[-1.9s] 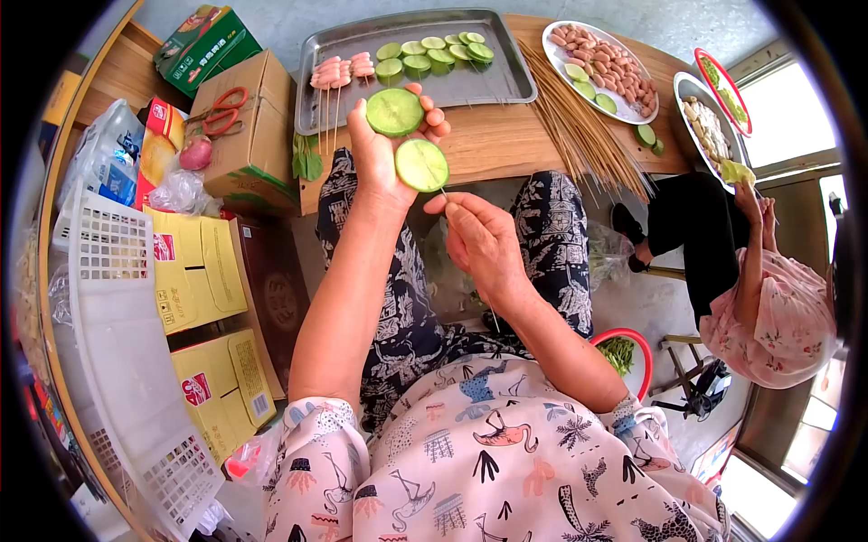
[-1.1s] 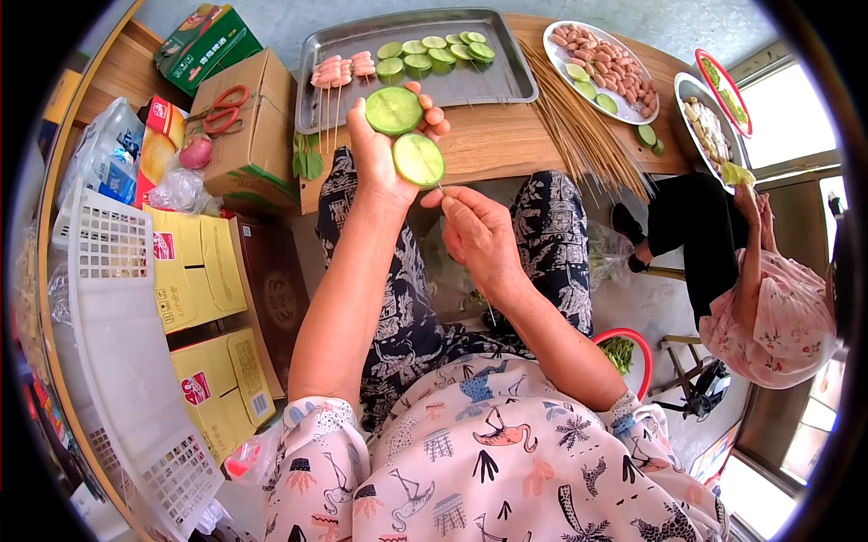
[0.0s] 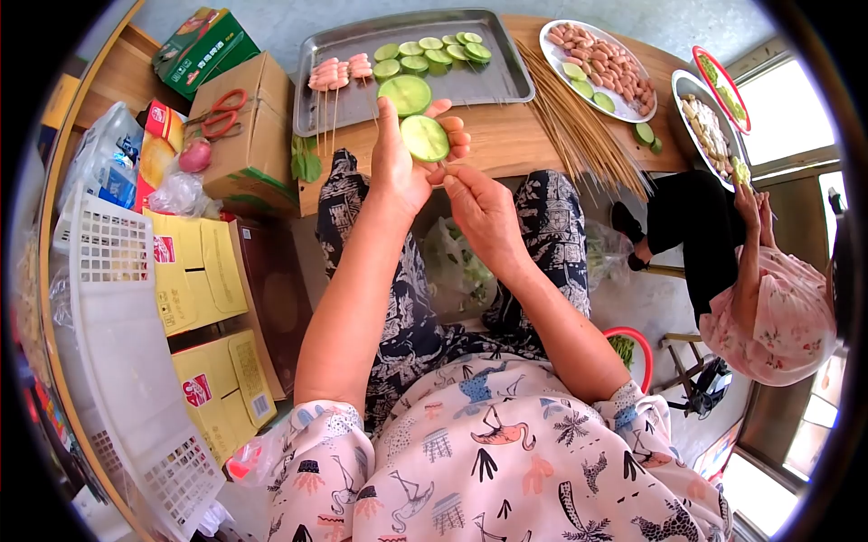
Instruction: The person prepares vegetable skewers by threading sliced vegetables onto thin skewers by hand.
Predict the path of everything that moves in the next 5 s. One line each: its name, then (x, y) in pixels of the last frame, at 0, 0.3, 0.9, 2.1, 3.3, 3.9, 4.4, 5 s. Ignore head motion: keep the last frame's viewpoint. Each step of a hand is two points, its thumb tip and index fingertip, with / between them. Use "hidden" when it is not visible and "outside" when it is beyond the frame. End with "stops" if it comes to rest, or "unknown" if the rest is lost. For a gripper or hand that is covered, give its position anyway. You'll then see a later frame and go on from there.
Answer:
pale green zucchini slice: (425, 138) (427, 141) (427, 139) (442, 151) hidden (432, 169) (432, 165) (410, 150)
green zucchini slice: (404, 95) (407, 97) (400, 96) (406, 97) (400, 115) (401, 116) (403, 115) (380, 107)
thin metal skewer: (449, 176) (452, 178) (454, 173) (470, 180) hidden (455, 198) (456, 194) (444, 191)
left hand: (377, 99)/(448, 106) (385, 100)/(450, 107) (387, 99)/(451, 112) (360, 96)/(438, 89) (371, 102)/(426, 97) (372, 102)/(427, 97) (376, 102)/(428, 97) (342, 100)/(396, 74)
right hand: (452, 179)/(441, 180) (455, 185)/(441, 193) (460, 175)/(443, 189) (468, 178)/(453, 193) unknown

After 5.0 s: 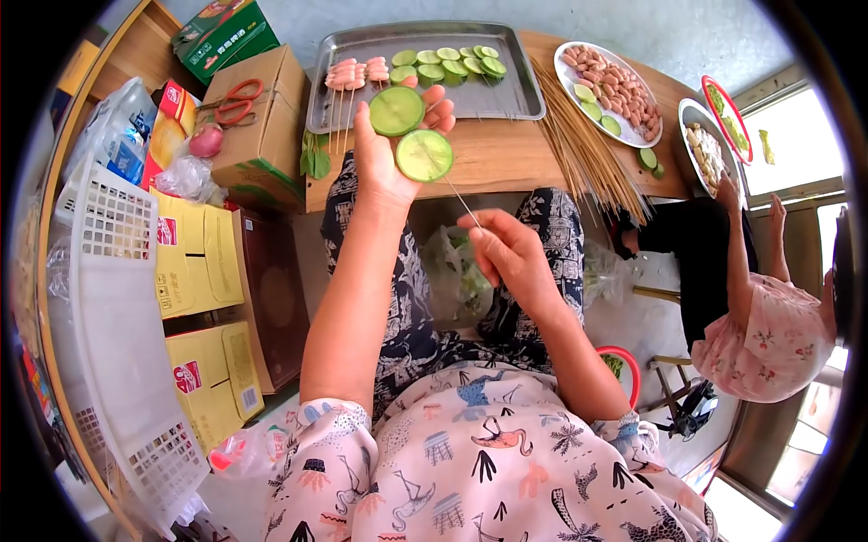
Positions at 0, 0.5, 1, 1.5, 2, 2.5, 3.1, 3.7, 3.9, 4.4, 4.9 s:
pale green zucchini slice: (425, 156) (421, 161) (460, 81) (464, 62) stops
green zucchini slice: (396, 111) (395, 121) (444, 60) (457, 49) stops
thin metal skewer: (458, 198) (451, 205) (477, 120) (482, 91) (484, 105) stops
thin metal skewer: hidden hidden hidden hidden hidden hidden hidden hidden (603, 218) (602, 260) (592, 263)
left hand: (364, 101)/(419, 81) (357, 104)/(398, 93) (369, 101)/(389, 102) (375, 93)/(403, 94) (382, 105)/(399, 98) (363, 106)/(401, 106) (391, 109)/(404, 105) (417, 110)/(433, 109) unknown
right hand: (477, 228)/(464, 228) (485, 254)/(480, 252) (501, 137)/(498, 144) (484, 96)/(488, 101) (519, 157)/(515, 155) (602, 204)/(590, 196) (591, 257)/(586, 255) (607, 216)/(604, 220) (607, 221)/(606, 224) (607, 288)/(605, 290) (614, 289)/(610, 293)

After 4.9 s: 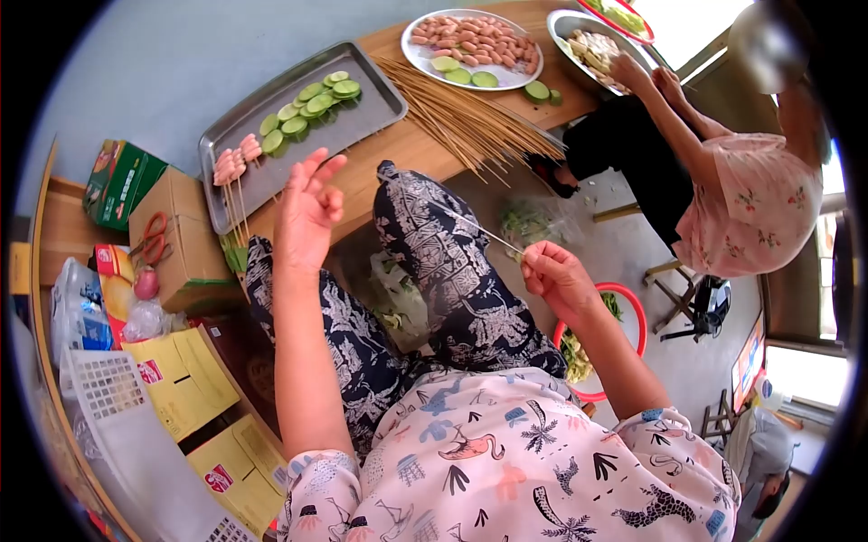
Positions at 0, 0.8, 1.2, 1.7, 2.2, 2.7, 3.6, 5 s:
thin metal skewer: (494, 237) (388, 209) hidden hidden hidden hidden (316, 182) (347, 206)
round zucchini slice: (484, 80) (484, 80) (484, 80) (482, 80) (484, 80) (458, 76) (431, 130) (231, 219)
round zucchini slice: (458, 76) (458, 76) (458, 76) (458, 76) (458, 76) (453, 79) (418, 138) (370, 159)
left hand: (293, 166)/(322, 154) (315, 174)/(328, 161) (297, 158)/(314, 148) (304, 161)/(323, 155) (306, 159)/(326, 153) (304, 161)/(323, 154) (300, 165)/(318, 157) (208, 215)/(218, 198)
right hand: (530, 251)/(528, 257) (439, 227)/(430, 234) (473, 126)/(466, 130) (481, 77)/(483, 57) (484, 79)/(493, 71) (453, 79)/(465, 70) (426, 132)/(431, 129) (308, 175)/(298, 187)

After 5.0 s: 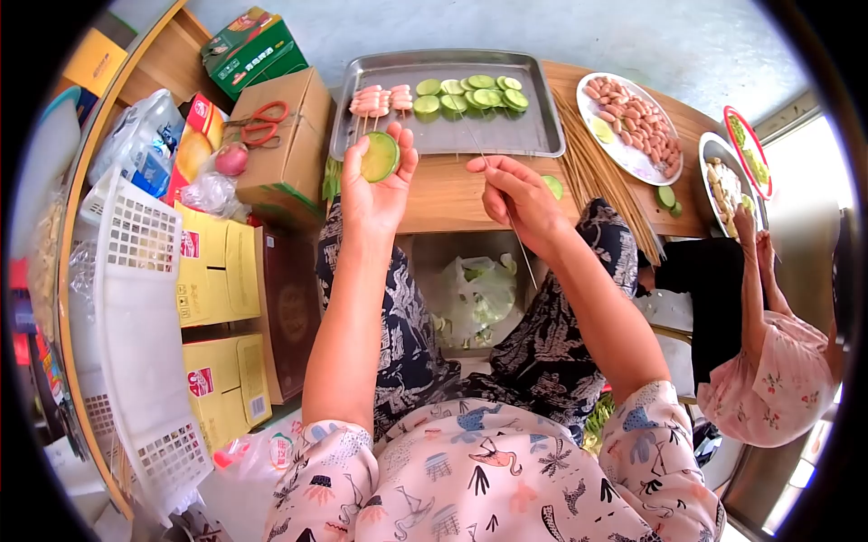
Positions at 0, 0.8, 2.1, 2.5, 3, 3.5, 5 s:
thin metal skewer: (509, 217) (471, 237) (455, 232) (454, 232) (454, 234) (449, 229) (449, 221)
round zucchini slice: (378, 156) (353, 159) (362, 160) (366, 160) (370, 159) (380, 163) (390, 159)
left hand: (364, 139)/(383, 130) (312, 148)/(365, 133) (323, 147)/(380, 137) (331, 148)/(383, 138) (335, 144)/(388, 138) (349, 146)/(401, 142) (364, 143)/(411, 137)
right hand: (489, 168)/(471, 172) (475, 228)/(452, 239) (461, 239)/(443, 248) (459, 239)/(442, 247) (458, 241)/(443, 253) (451, 234)/(435, 244) (444, 216)/(424, 222)

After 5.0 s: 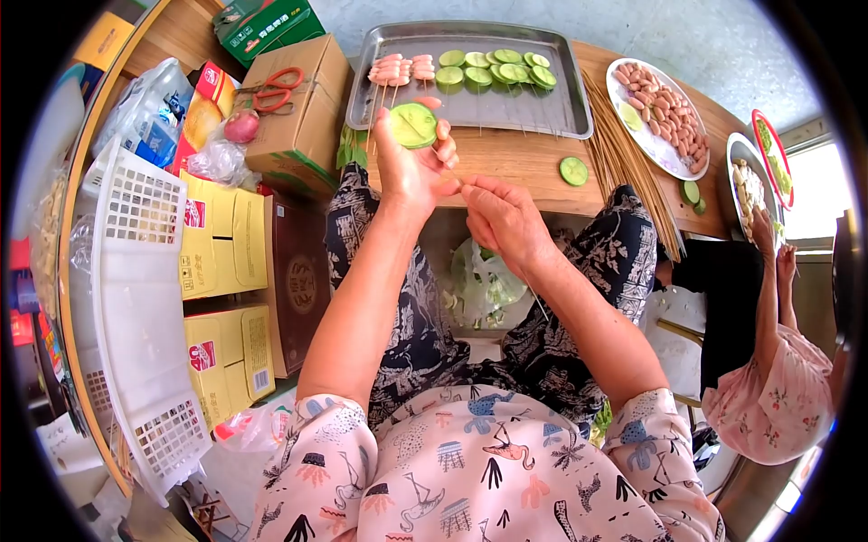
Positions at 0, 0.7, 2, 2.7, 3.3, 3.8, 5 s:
thin metal skewer: (472, 196) (469, 188) (681, 184) (655, 170) (530, 198) (515, 190) (506, 190)
round zucchini slice: (411, 126) (431, 126) (707, 124) (673, 109) (492, 139) (476, 137) (469, 139)
round zucchini slice: (574, 171) (574, 171) (598, 177) (586, 183) (436, 80) stops
left hand: (383, 108)/(435, 105) (388, 112)/(460, 103) (585, 191)/(591, 167) (588, 175)/(583, 167) (403, 67)/(442, 54) (401, 60)/(443, 60) (404, 61)/(432, 57)
right hand: (467, 191)/(445, 196) (458, 170)/(439, 179) (693, 156)/(682, 143) (663, 147)/(648, 136) (525, 190)/(504, 195) (511, 184)/(489, 194) (502, 183)/(483, 193)

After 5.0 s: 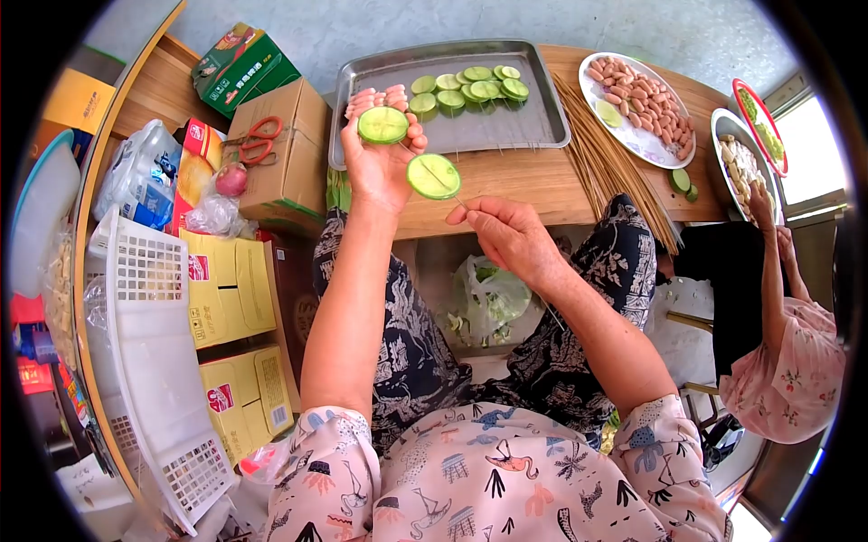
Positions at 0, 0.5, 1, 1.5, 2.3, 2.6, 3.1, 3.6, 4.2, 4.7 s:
thin metal skewer: (476, 221) (470, 222) (462, 215) (457, 212) (457, 207) (453, 210) (455, 210) (450, 210) stops
round zucchini slice: (433, 176) (429, 178) (424, 173) (421, 170) (434, 172) (426, 177) (429, 181) (424, 180) stops
round zucchini slice: (382, 126) (382, 128) (387, 131) (392, 132) (401, 126) (391, 133) (389, 137) (391, 140) (377, 139) (383, 144)
left hand: (361, 108)/(389, 98) (360, 114)/(394, 103) (365, 120)/(403, 110) (368, 119)/(410, 113) (381, 127)/(444, 126) (349, 138)/(422, 115) (367, 126)/(409, 121) (367, 130)/(411, 125) (353, 132)/(398, 121) (357, 133)/(401, 122)
right hand: (471, 215)/(454, 227) (465, 216)/(449, 228) (459, 213)/(443, 224) (454, 209)/(439, 221) (452, 204)/(449, 213) (450, 208)/(447, 220) (453, 209)/(450, 222) (446, 207)/(442, 224) (454, 215)/(445, 230) (447, 207)/(436, 223)

